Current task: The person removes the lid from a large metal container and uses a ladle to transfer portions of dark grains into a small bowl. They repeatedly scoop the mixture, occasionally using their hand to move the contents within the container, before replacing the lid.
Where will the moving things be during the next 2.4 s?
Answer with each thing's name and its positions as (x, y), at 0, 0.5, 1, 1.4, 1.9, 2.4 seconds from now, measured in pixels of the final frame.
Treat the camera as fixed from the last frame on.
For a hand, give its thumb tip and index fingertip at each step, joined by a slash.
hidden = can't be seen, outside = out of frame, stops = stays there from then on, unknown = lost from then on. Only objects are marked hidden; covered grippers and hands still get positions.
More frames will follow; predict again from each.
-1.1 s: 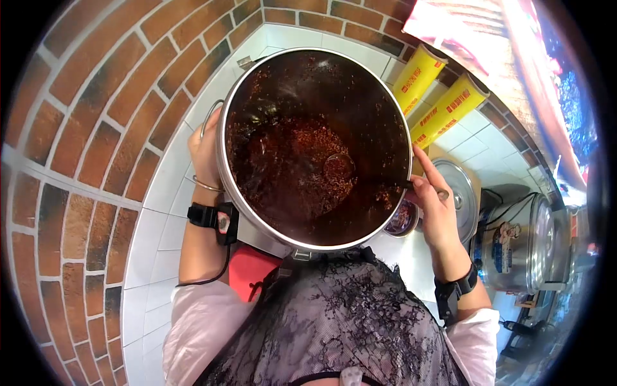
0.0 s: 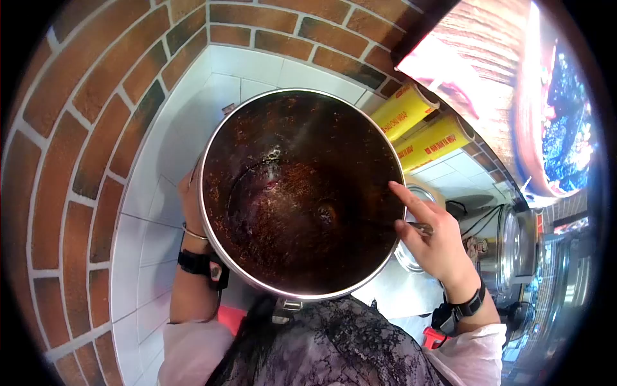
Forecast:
round metal lid with knob: (416, 226) (416, 226) (416, 226) (416, 226) (420, 231) (461, 258)
left hand: (213, 172)/(222, 161) (198, 177)/(208, 166) (189, 247)/(198, 235) (198, 271)/(204, 259) (234, 313)/(236, 305) (236, 310)/(240, 303)
right hand: (404, 225)/(399, 183) (331, 236)/(326, 223) (344, 211)/(331, 209) (459, 211)/(457, 198) (423, 232)/(427, 218) (476, 257)/(483, 224)

